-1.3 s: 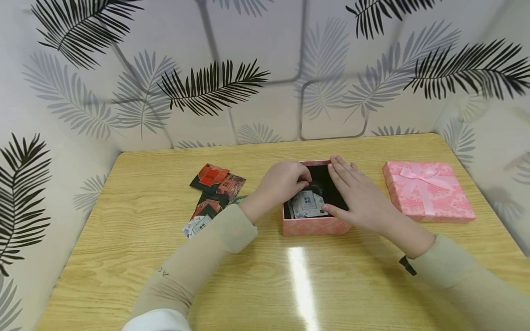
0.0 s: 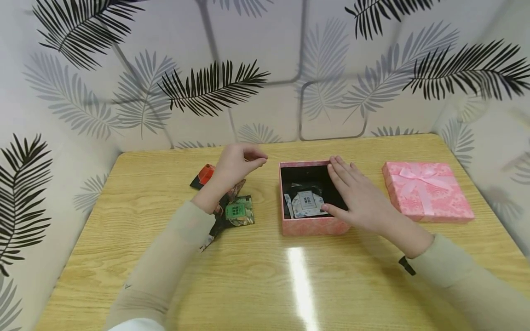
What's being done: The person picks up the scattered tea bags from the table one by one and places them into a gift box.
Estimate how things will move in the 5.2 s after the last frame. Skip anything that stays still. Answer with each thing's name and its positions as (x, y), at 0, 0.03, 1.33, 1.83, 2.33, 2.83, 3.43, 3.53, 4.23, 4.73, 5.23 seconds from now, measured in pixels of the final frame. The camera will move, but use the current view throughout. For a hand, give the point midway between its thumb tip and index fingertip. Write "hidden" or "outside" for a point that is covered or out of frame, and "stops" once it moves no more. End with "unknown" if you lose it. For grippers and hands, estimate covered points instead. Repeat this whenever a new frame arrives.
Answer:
bright red and black tea bag: (204, 176) (204, 176) (204, 176) (204, 176) (204, 176) (214, 175) (214, 175) (214, 175) (209, 174) (206, 173) (216, 168)
left hand: (268, 159) (267, 159) (217, 165) (209, 167) (206, 169) (212, 170) (212, 171) (211, 171) (205, 170) (202, 168) (207, 163)

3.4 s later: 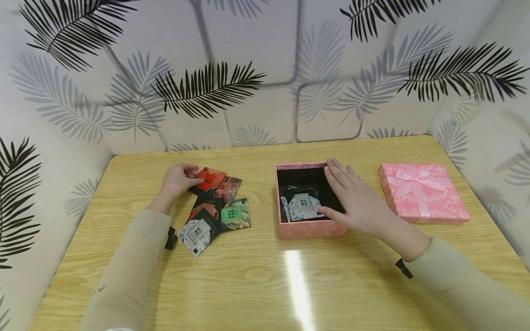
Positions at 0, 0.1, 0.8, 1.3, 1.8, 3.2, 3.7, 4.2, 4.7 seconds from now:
bright red and black tea bag: (208, 180) (208, 181) (202, 181) (201, 179) (207, 174) (269, 167) (294, 177) (302, 187) (305, 193)
left hand: (207, 173) (207, 173) (200, 173) (198, 170) (202, 165) (258, 155) (282, 165) (294, 175) (300, 180)

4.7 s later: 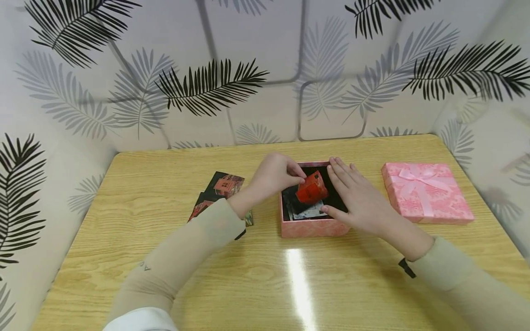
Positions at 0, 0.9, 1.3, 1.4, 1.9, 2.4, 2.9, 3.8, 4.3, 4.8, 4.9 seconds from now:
bright red and black tea bag: (308, 191) (309, 201) stops
left hand: (303, 179) (308, 188) (306, 183) (306, 181) (300, 177) (286, 166) (259, 160) (220, 179) (210, 187) (209, 196) (209, 198)

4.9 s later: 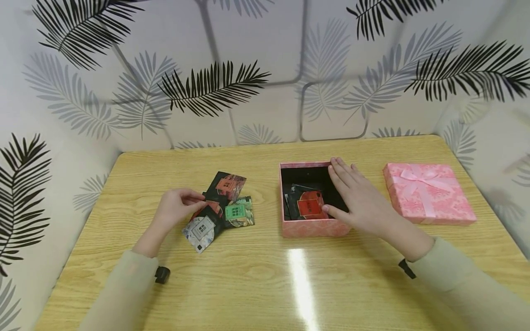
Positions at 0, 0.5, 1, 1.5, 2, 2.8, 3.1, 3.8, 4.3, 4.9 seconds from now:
white and black tea bag: (203, 230) (203, 230) (203, 232) (201, 232) (200, 229) (203, 217) (202, 210) (220, 190) (239, 175) (278, 169)
left hand: (211, 199) (214, 206) (215, 207) (212, 208) (208, 205) (200, 196) (199, 187) (216, 168) (235, 153) (270, 148)

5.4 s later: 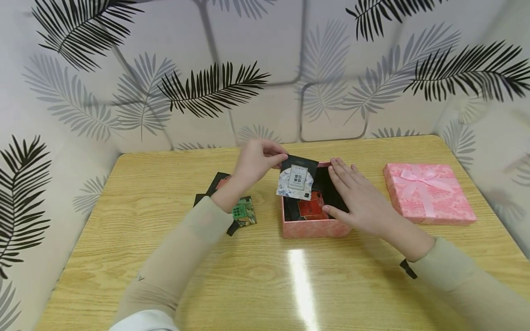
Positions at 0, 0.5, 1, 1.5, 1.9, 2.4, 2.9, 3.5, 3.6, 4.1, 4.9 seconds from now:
white and black tea bag: (297, 177) (306, 187) (305, 197) (305, 204) stops
left hand: (287, 157) (298, 166) (304, 174) (308, 180) (304, 176) (293, 168) (268, 160) (243, 161) (239, 161) (219, 166) (207, 177)

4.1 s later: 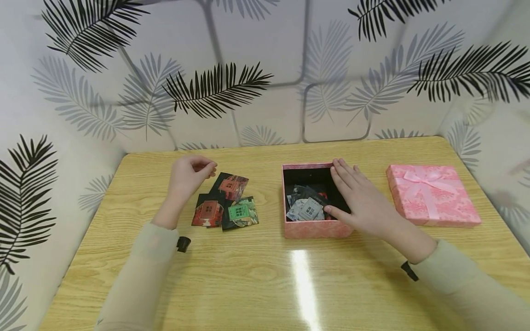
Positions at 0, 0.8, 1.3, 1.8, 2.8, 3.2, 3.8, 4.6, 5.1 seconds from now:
dark red and black tea bag: (208, 211) (208, 211) (208, 211) (208, 211) (208, 209) (208, 209) (203, 207) (202, 204) (203, 190)
left hand: (222, 165) (210, 176) (211, 186) (213, 193) (215, 197) (216, 199) (209, 193) (200, 188) (197, 179)

